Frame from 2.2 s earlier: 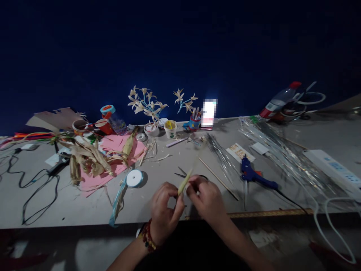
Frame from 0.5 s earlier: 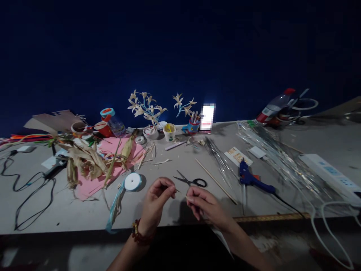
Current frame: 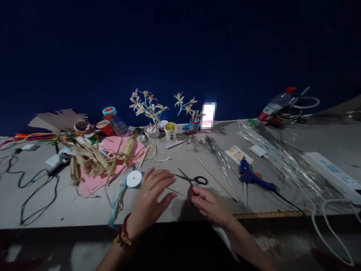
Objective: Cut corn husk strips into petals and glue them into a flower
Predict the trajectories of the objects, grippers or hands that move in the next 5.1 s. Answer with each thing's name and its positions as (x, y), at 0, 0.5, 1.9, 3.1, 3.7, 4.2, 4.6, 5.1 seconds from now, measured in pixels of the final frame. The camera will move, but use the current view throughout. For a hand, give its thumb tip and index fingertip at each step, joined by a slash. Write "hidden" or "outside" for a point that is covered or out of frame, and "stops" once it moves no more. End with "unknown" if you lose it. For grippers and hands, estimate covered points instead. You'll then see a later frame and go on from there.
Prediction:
left hand: (167, 188)/(170, 182) (178, 193)/(179, 199) (175, 187)/(179, 183) (172, 187)/(179, 187) (178, 190)/(178, 189) (176, 189)/(177, 192) (174, 186)/(174, 187) (178, 187)/(176, 188)
right hand: (187, 196)/(192, 204) (192, 195)/(190, 198) (185, 189)/(178, 188) (185, 190)/(184, 188) (186, 194)/(179, 194) (183, 193)/(179, 189) (185, 193)/(182, 193) (187, 199)/(186, 199)

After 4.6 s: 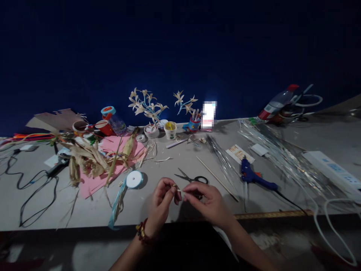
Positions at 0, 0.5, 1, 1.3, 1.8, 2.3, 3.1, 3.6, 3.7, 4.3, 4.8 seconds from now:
thin corn husk strip: (179, 191) (184, 199) (184, 197) (185, 195) (185, 196) (185, 198) (183, 195) (186, 193) (186, 192) (188, 193) (190, 195)
left hand: (174, 186)/(174, 188) (178, 188)/(177, 189) (179, 191)/(179, 193) (179, 194)/(181, 195) (178, 194)/(180, 191) (181, 195)/(183, 196) (183, 198)/(182, 192) (182, 194)/(183, 194) (183, 193)/(185, 194) (183, 193)/(187, 196) (187, 199)/(187, 202)
right hand: (186, 194)/(183, 194) (188, 200)/(187, 200) (190, 195)/(190, 199) (189, 195)/(190, 202) (191, 198)/(192, 205) (188, 198)/(188, 203) (186, 194)/(183, 193) (189, 183)/(189, 188) (190, 181)/(190, 186) (195, 177)/(196, 183) (199, 178)/(200, 184)

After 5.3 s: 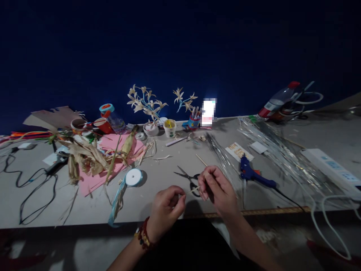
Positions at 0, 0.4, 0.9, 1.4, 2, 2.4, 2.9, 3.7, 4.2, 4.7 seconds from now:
thin corn husk strip: (192, 191) (192, 188) (191, 179) (185, 191) (182, 191) (182, 191) (181, 189) (183, 191) stops
left hand: (183, 196)/(184, 200) (181, 193)/(182, 198) (178, 190)/(180, 194) (178, 189)/(178, 196) (174, 193)/(180, 189) (174, 190)/(179, 191) (175, 192)/(178, 189) (177, 188)/(177, 189) (179, 188)/(178, 190) (180, 190)/(182, 189)
right hand: (205, 172)/(206, 179) (207, 171)/(207, 176) (215, 173)/(214, 169) (192, 192)/(187, 188) (192, 191)/(189, 193) (185, 194)/(187, 199) (183, 190)/(183, 194) (189, 188)/(189, 188) (187, 188)/(191, 178) (188, 188)/(189, 186)

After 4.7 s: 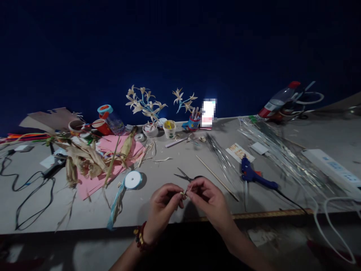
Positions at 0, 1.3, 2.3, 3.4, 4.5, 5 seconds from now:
right hand: (189, 192)/(189, 190) (191, 198)/(185, 189) (192, 198)/(190, 201) (190, 193)/(189, 195) (191, 195)/(192, 197) (192, 192)/(191, 193)

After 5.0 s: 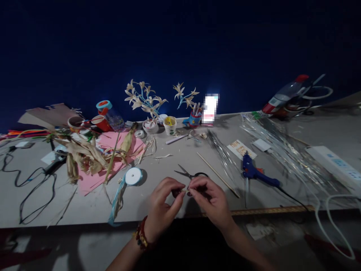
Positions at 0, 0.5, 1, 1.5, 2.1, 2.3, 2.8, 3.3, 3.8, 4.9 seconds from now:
right hand: (193, 190)/(192, 190) (190, 193)/(187, 192) (191, 193)/(187, 196) (191, 195)/(189, 199) (192, 197)/(189, 201) (192, 197)/(190, 201) (194, 198)/(192, 202) (195, 198)/(194, 202) (195, 197)/(195, 202) (197, 198)/(190, 199)

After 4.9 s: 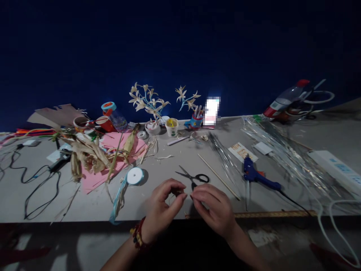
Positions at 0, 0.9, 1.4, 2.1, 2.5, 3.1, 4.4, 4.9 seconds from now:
left hand: (183, 193)/(184, 191) (184, 197)/(187, 197) (182, 198)/(187, 194) (183, 200)/(184, 192) (184, 196)/(185, 201) (183, 191)/(183, 193) stops
right hand: (198, 198)/(191, 198) (195, 197)/(189, 197) (194, 196)/(190, 197) (192, 197)/(191, 199) (194, 199)/(192, 201) (196, 192)/(194, 196) (189, 196)/(184, 196) (190, 195)/(187, 194)

